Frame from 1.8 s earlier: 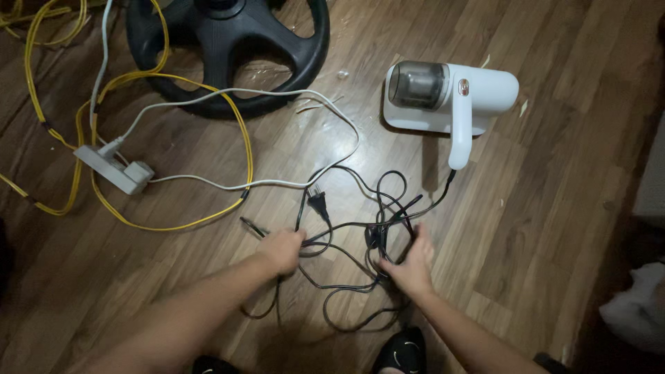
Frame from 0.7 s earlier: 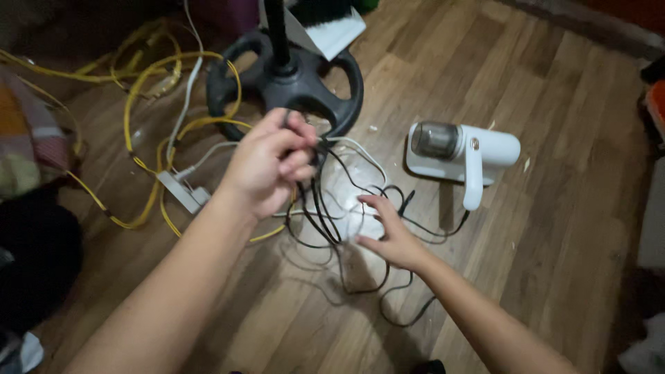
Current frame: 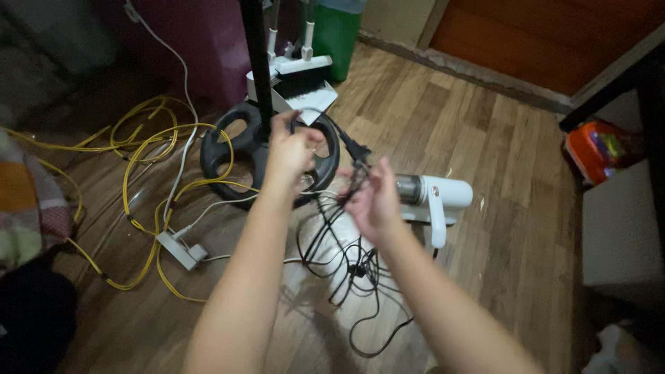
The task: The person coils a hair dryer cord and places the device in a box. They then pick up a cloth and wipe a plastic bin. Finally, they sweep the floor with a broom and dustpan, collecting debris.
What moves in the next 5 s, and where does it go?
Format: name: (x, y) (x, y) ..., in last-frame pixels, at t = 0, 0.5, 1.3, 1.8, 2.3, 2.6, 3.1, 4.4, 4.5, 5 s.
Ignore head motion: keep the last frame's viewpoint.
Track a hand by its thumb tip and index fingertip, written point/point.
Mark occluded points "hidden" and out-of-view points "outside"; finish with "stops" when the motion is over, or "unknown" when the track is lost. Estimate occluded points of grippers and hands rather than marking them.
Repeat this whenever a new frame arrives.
black power cord: (343, 229) (352, 254) (367, 239) (341, 234) (372, 203) (363, 195) (336, 196) (342, 218) (344, 218) (356, 208)
left hand: (305, 136)/(301, 114) (295, 139)/(282, 106) (385, 185)/(396, 200) (293, 83)/(302, 116) (383, 204)/(390, 201) (371, 173)/(362, 182) (295, 122)/(303, 134) (330, 146)/(344, 145) (350, 166)/(363, 160) (367, 171)/(360, 193)
right hand: (383, 161)/(354, 167) (374, 194)/(379, 177) (436, 106)/(422, 111) (336, 258)/(341, 277) (391, 141)/(390, 164) (393, 142)/(379, 142) (390, 165)/(379, 167) (368, 172)/(361, 184) (373, 162)/(362, 171) (370, 156)/(374, 145)

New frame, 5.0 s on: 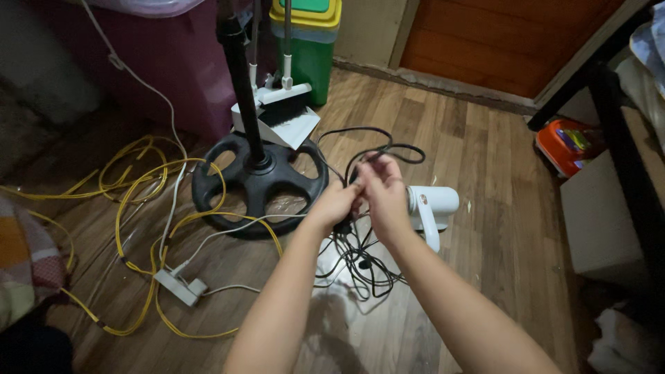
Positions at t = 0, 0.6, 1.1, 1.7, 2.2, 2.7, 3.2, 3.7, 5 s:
black power cord: (359, 218) (324, 214) (340, 233) (359, 220) (350, 203) (311, 206) (335, 208) (344, 199) (344, 180)
left hand: (364, 181)/(360, 203) (310, 133)/(317, 152) (307, 172)/(312, 175) (340, 182)/(341, 194) (361, 196)/(360, 200) (307, 156)/(304, 158) (329, 153)/(334, 165) (354, 208)/(341, 197) (349, 158)/(353, 166)
right hand: (366, 167)/(368, 156) (351, 252)/(349, 261) (399, 197)/(396, 203) (404, 145)/(392, 154) (403, 155)/(409, 133) (371, 204)/(365, 207) (348, 215)/(348, 217) (361, 207)/(351, 196) (360, 216)/(353, 196)

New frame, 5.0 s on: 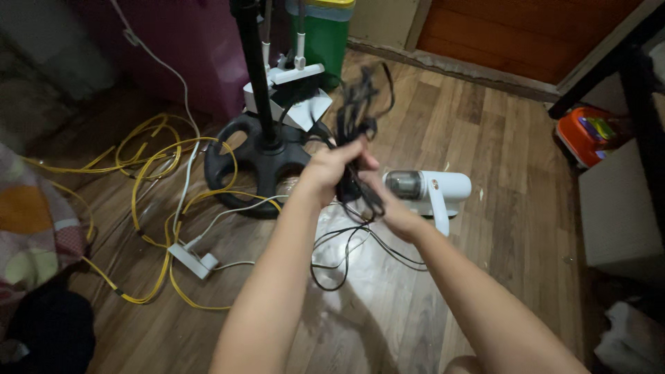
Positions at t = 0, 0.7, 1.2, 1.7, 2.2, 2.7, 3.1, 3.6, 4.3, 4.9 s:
white handheld vacuum cleaner: (427, 192) (427, 192) (427, 192) (427, 192) (427, 192) (426, 160) (426, 163) (474, 231) (511, 287) (462, 273)
black power cord: (353, 166) (352, 168) (371, 159) (311, 145) (381, 212) (372, 198) (374, 201) (420, 246) (425, 269) (403, 257)
left hand: (360, 143)/(364, 152) (359, 181)/(352, 167) (391, 188)/(378, 178) (320, 111)/(318, 134) (395, 231)/(386, 224) (381, 192)/(380, 192) (391, 222)/(373, 222) (427, 276)/(407, 272) (416, 304)/(417, 282) (395, 288)/(392, 268)
right hand: (367, 204)/(361, 183) (373, 170)/(377, 167) (421, 125)/(420, 126) (392, 266)/(390, 266) (397, 220)/(391, 221) (405, 214)/(402, 219) (380, 248)/(380, 231) (431, 318)/(439, 311) outside outside/(463, 354)

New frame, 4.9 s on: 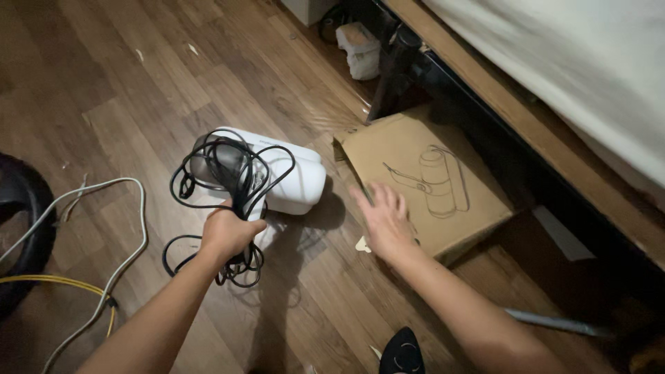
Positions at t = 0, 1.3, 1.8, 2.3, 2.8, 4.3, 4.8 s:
white handheld vacuum cleaner: (260, 175) (357, 232) (335, 224) (316, 206) (381, 198) (434, 117) (434, 117)
black power cord: (234, 197) (329, 229) (328, 228) (311, 226) (377, 211) (413, 180) (413, 180)
brown cardboard box: (426, 185) (379, 222) (392, 204) (390, 193) (417, 189) (434, 168) (434, 168)
metal pole with gray grip: (551, 323) (551, 323) (551, 323) (551, 323) (551, 323) (507, 212) (553, 221)
small white flower-shaped piece: (363, 244) (363, 244) (363, 244) (363, 244) (363, 244) (391, 182) (369, 168)
left hand: (263, 225)/(244, 211) (373, 239)/(363, 212) (350, 231)/(354, 188) (312, 209)/(308, 200) (369, 214)/(359, 181) (375, 196)/(371, 190) (356, 178)/(358, 165)
right hand: (372, 228)/(353, 194) (395, 237)/(372, 210) (366, 225)/(330, 183) (347, 231)/(313, 193) (401, 207)/(381, 179) (467, 202)/(454, 185) (470, 194)/(477, 189)

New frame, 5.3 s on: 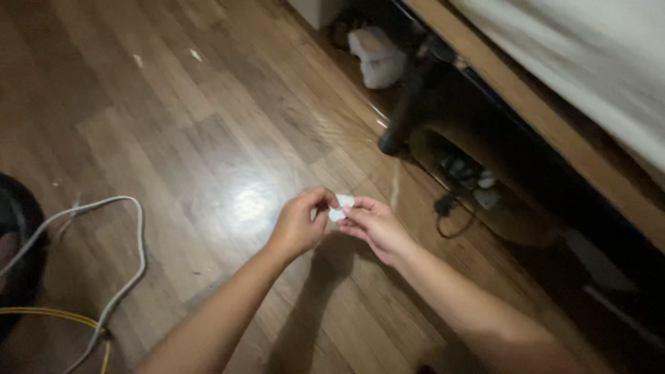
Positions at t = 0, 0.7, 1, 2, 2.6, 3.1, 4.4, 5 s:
small white flower-shaped piece: (341, 207) (316, 197) (306, 162) (365, 105) stops
white and orange diaper: (377, 56) (377, 56) (377, 56) (396, 89) (337, 109) (255, 104) (236, 87) (245, 92)
small coin: hidden hidden hidden (329, 68) (329, 68) (329, 68) (246, 106) (184, 71)
left hand: (324, 211)/(330, 201) (291, 191)/(292, 194) (291, 156)/(291, 161) (303, 147)/(308, 122) (309, 121)/(303, 87) (272, 143)/(264, 110) (234, 97)/(234, 99) (171, 60)/(167, 65)
right hand: (346, 207)/(343, 206) (313, 192)/(315, 194) (355, 172)/(358, 161) (393, 109)/(408, 91) (343, 115)/(349, 108) (327, 82)/(330, 62) (248, 98)/(247, 95) (258, 85)/(262, 73)

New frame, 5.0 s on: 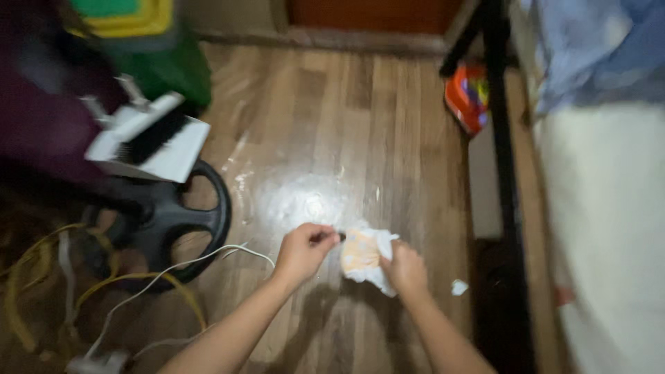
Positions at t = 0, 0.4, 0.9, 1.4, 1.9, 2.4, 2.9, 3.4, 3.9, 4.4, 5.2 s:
white and orange diaper: (368, 258) outside hidden hidden hidden hidden hidden hidden hidden outside outside
small coin: (339, 237) outside hidden hidden hidden hidden hidden hidden hidden hidden hidden
left hand: (336, 239)/(331, 233) outside unknown
right hand: (381, 257)/(391, 247) outside unknown

